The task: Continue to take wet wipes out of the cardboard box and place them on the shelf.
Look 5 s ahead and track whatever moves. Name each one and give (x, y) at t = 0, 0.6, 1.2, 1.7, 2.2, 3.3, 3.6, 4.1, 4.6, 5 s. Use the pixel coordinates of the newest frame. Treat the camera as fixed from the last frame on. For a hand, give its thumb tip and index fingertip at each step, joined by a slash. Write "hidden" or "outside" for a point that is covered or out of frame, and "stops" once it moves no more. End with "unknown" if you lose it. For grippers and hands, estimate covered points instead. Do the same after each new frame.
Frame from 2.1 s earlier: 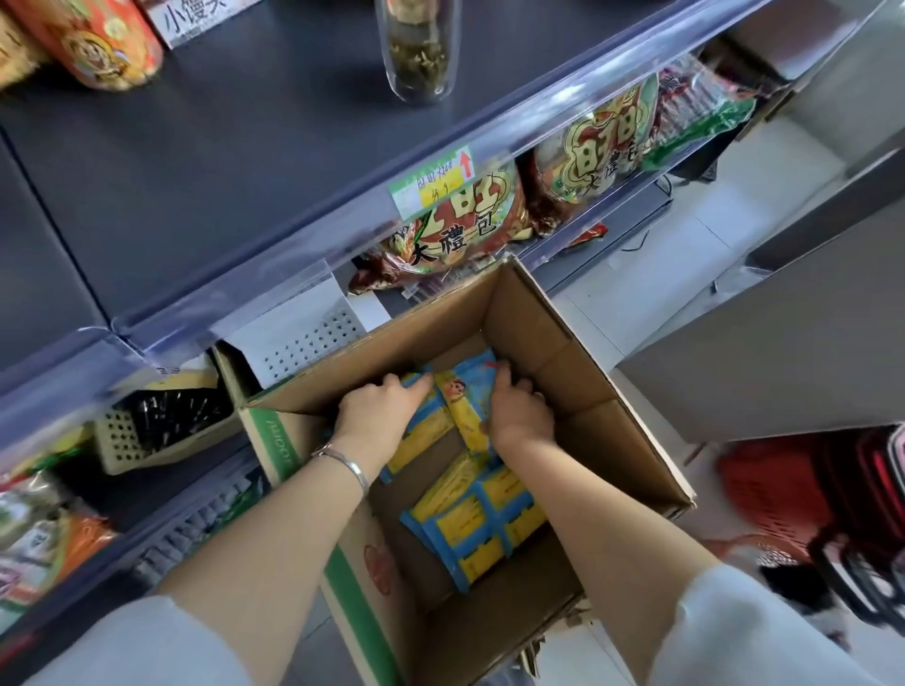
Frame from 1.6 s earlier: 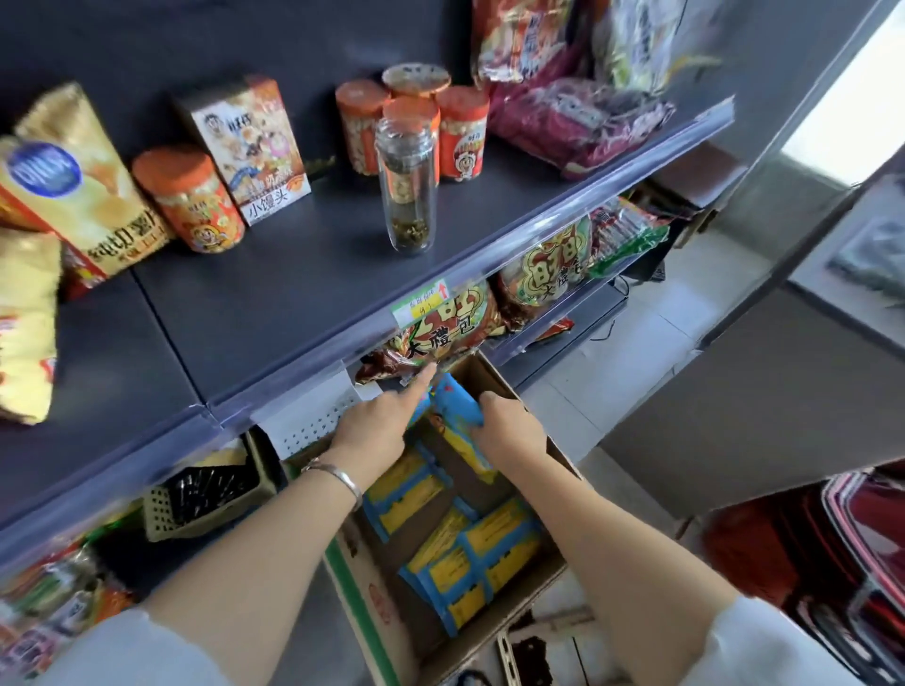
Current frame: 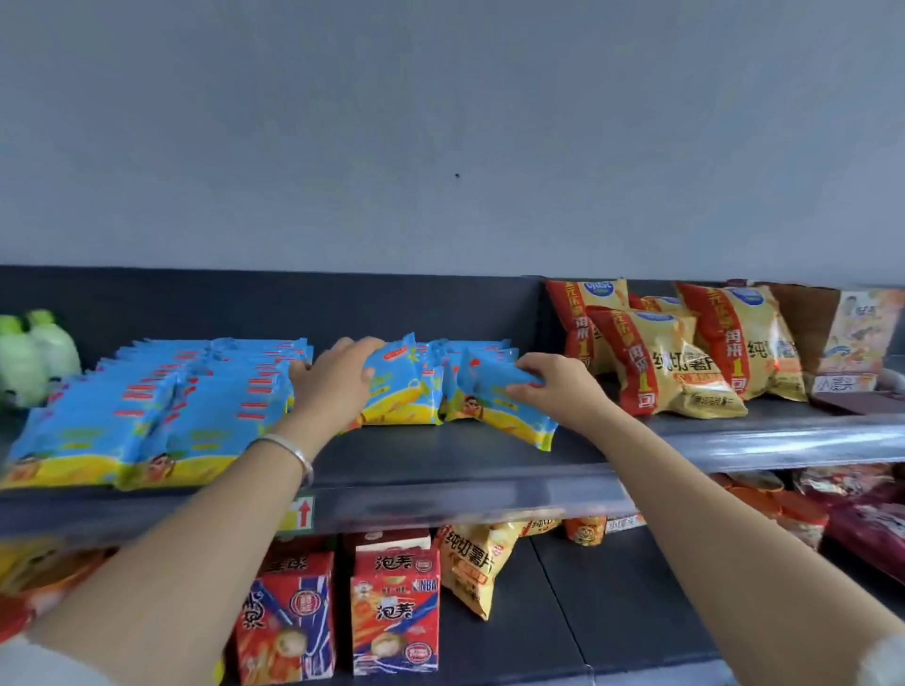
blue and yellow wet wipes pack: (390, 383) (388, 400) (402, 396) (399, 396) (399, 406) stops
blue and yellow wet wipes pack: (502, 400) (477, 396) (477, 398) (473, 398) (479, 388) stops
left hand: (361, 358)/(378, 339) (393, 401)/(406, 376) (414, 398)/(417, 361) (423, 409)/(421, 358) (527, 411)/(526, 401) outside outside outside outside outside
right hand: (505, 387)/(510, 374) (490, 388)/(484, 368) (479, 397)/(474, 363) (467, 403)/(475, 361) (557, 433)/(565, 427) outside outside outside outside outside

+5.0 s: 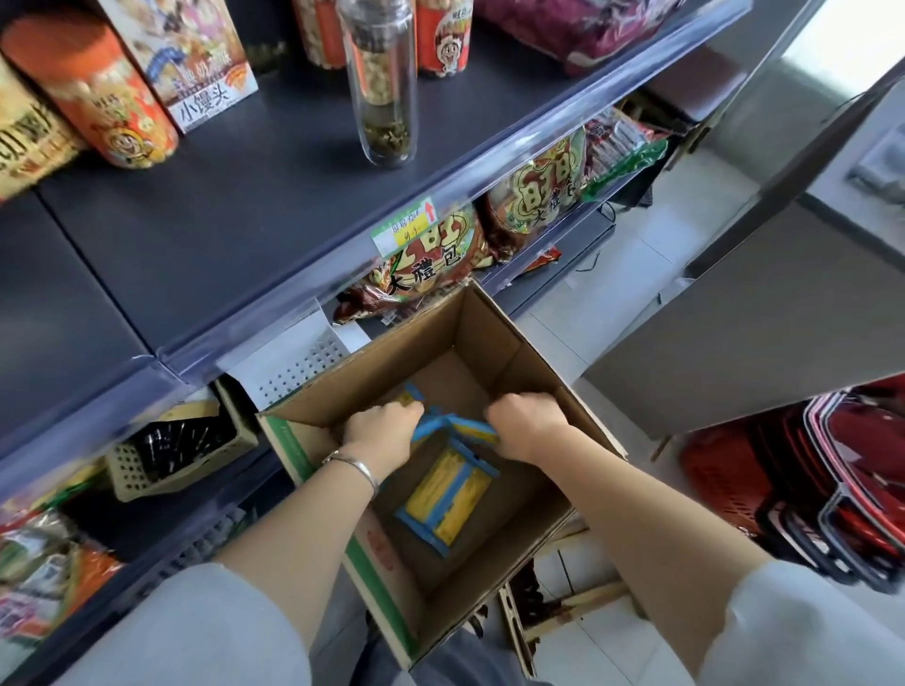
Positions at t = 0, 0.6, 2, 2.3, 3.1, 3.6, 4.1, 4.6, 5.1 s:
blue and yellow wet wipes pack: (421, 427) (416, 436) (416, 346) (410, 309) hidden hidden hidden hidden hidden
blue and yellow wet wipes pack: (474, 430) (482, 452) (508, 367) (519, 344) hidden hidden hidden hidden hidden
left hand: (400, 432)/(410, 415) (399, 439)/(407, 414) (412, 319)/(405, 293) (397, 285)/(380, 266) unknown
right hand: (498, 432)/(494, 423) (496, 469)/(497, 437) (503, 357)/(527, 303) (538, 327)/(530, 237) unknown

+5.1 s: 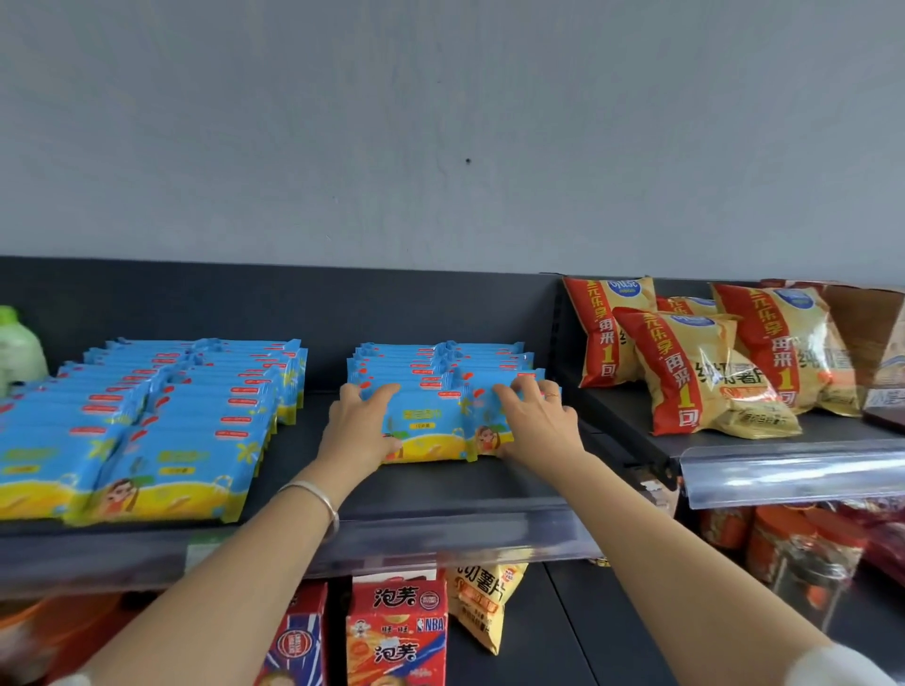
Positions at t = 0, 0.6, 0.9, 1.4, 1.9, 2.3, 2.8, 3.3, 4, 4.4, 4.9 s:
left hand: (399, 436)/(391, 375) (417, 430)/(427, 377) (430, 433)/(439, 384) (479, 426)/(489, 398) (727, 619)/(748, 586) outside outside outside outside outside outside
right hand: (492, 441)/(499, 385) (493, 439)/(490, 371) (492, 441)/(485, 377) (520, 432)/(522, 395) (848, 645)/(839, 603) outside outside outside outside outside outside

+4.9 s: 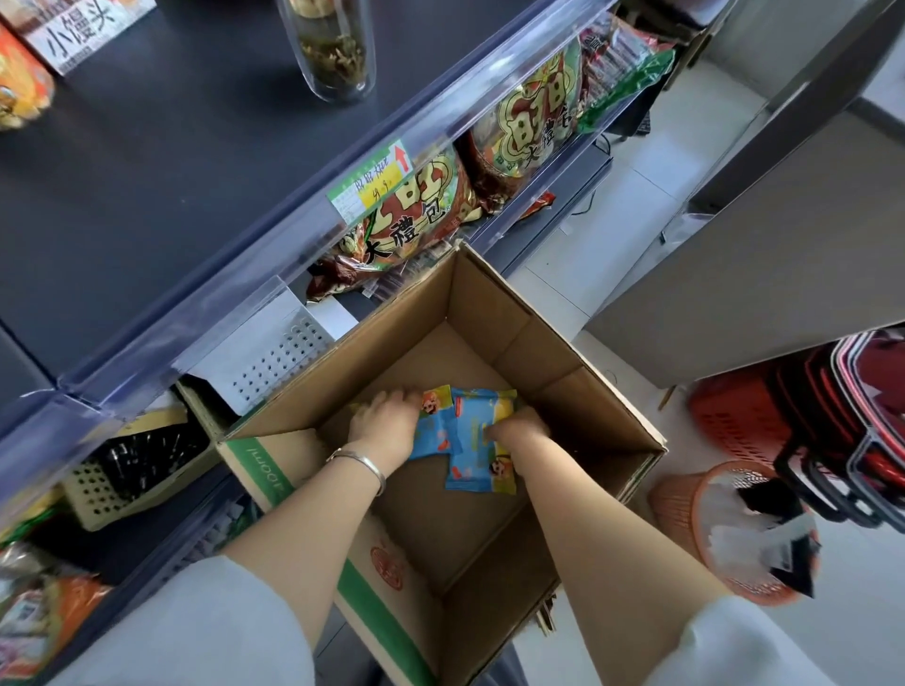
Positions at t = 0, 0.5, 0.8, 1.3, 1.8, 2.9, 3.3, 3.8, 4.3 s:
blue and yellow wet wipes pack: (421, 424) (415, 449) (401, 428) (395, 275) hidden hidden hidden hidden hidden
blue and yellow wet wipes pack: (482, 440) (475, 432) (489, 402) (566, 267) hidden hidden hidden hidden hidden
left hand: (405, 419)/(413, 386) (419, 453)/(415, 420) (417, 420)/(456, 346) (431, 249)/(435, 127) unknown
right hand: (486, 430)/(507, 418) (460, 419)/(484, 411) (477, 383)/(501, 328) (576, 205)/(618, 154) unknown

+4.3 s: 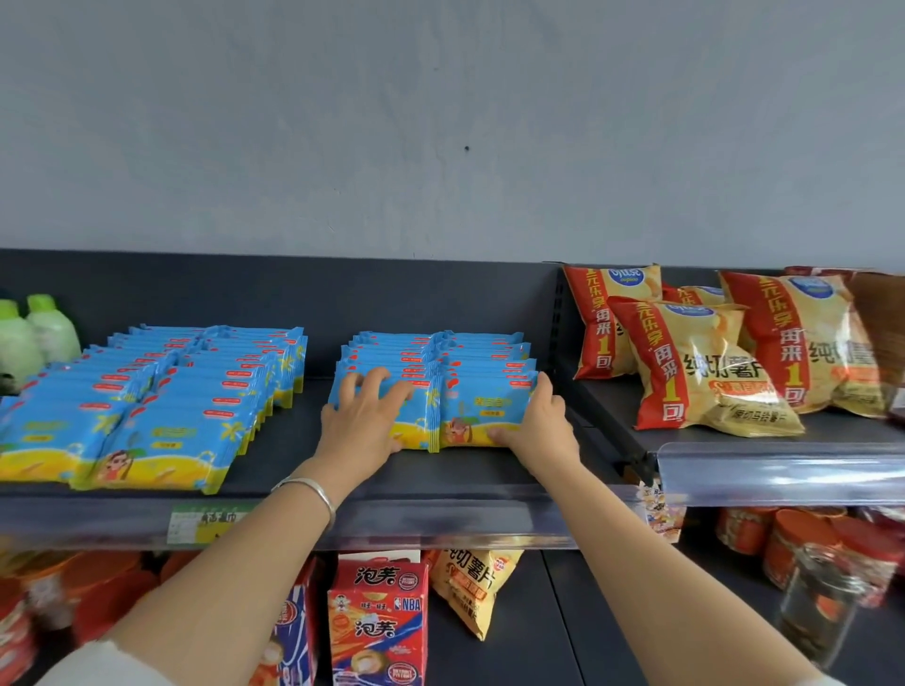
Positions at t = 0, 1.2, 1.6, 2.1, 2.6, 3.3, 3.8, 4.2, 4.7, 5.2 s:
blue and yellow wet wipes pack: (394, 412) (371, 406) (375, 424) (374, 427) (374, 431) (350, 399) (338, 394) (362, 403) stops
left hand: (402, 438)/(408, 389) (430, 383)/(402, 336) (387, 362)/(332, 352) (391, 364)/(369, 369) (378, 362)/(350, 340) (411, 430)/(403, 358) (424, 428)/(428, 363) (418, 355)/(415, 328) (410, 335)/(408, 328) (416, 341)/(404, 337)
right hand: (486, 430)/(541, 372) (481, 394)/(542, 365) (478, 397)/(510, 382) (480, 391)/(529, 360) (445, 403)/(476, 358) (415, 424)/(422, 364) (430, 408)/(439, 365) (493, 346)/(517, 327) (511, 352)/(517, 355) (508, 353)/(511, 349)

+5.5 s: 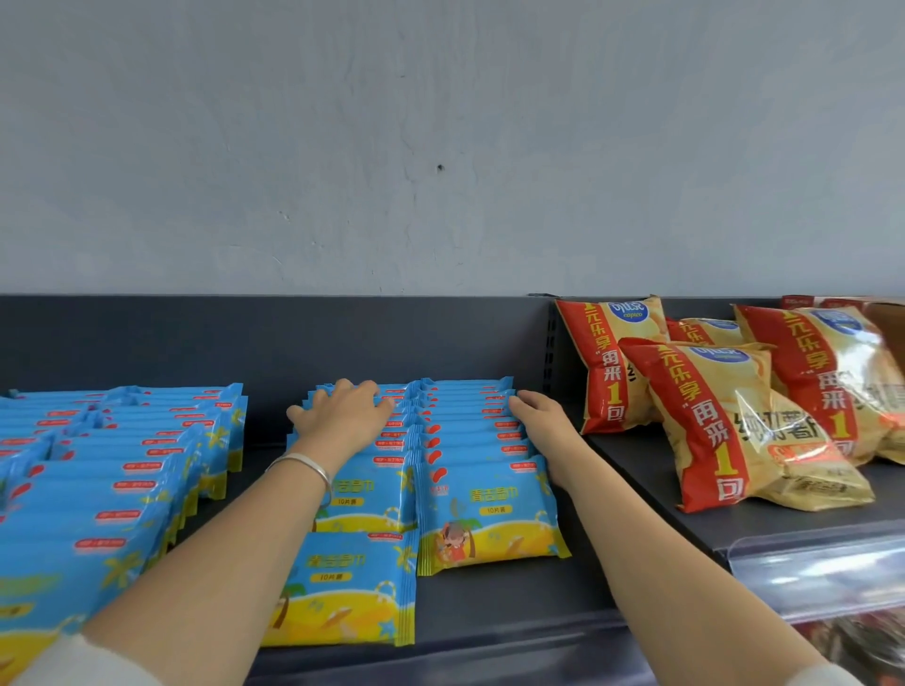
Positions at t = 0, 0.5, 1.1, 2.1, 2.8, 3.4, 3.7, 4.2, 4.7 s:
blue and yellow wet wipes pack: (341, 587) (341, 587) (288, 645) (338, 516) (345, 503) (339, 500) (339, 500) (346, 501) (346, 501)
blue and yellow wet wipes pack: (492, 513) (492, 513) (492, 513) (492, 513) (485, 507) (478, 480) (479, 485) (486, 490) (486, 490)
left hand: (387, 393)/(374, 389) (397, 396)/(397, 381) (331, 502)/(325, 472) (323, 518)/(296, 425) (352, 518)/(333, 421) (380, 513)/(393, 431) (380, 514)/(392, 432) (375, 512)/(384, 448) (108, 575)/(110, 495)
right hand: (510, 401)/(506, 396) (503, 409)/(513, 383) (340, 601)/(368, 523) (364, 551)/(380, 470) (450, 538)/(449, 439) (470, 517)/(474, 446) (479, 510)/(469, 432) (458, 513)/(454, 458) (150, 591)/(178, 504)

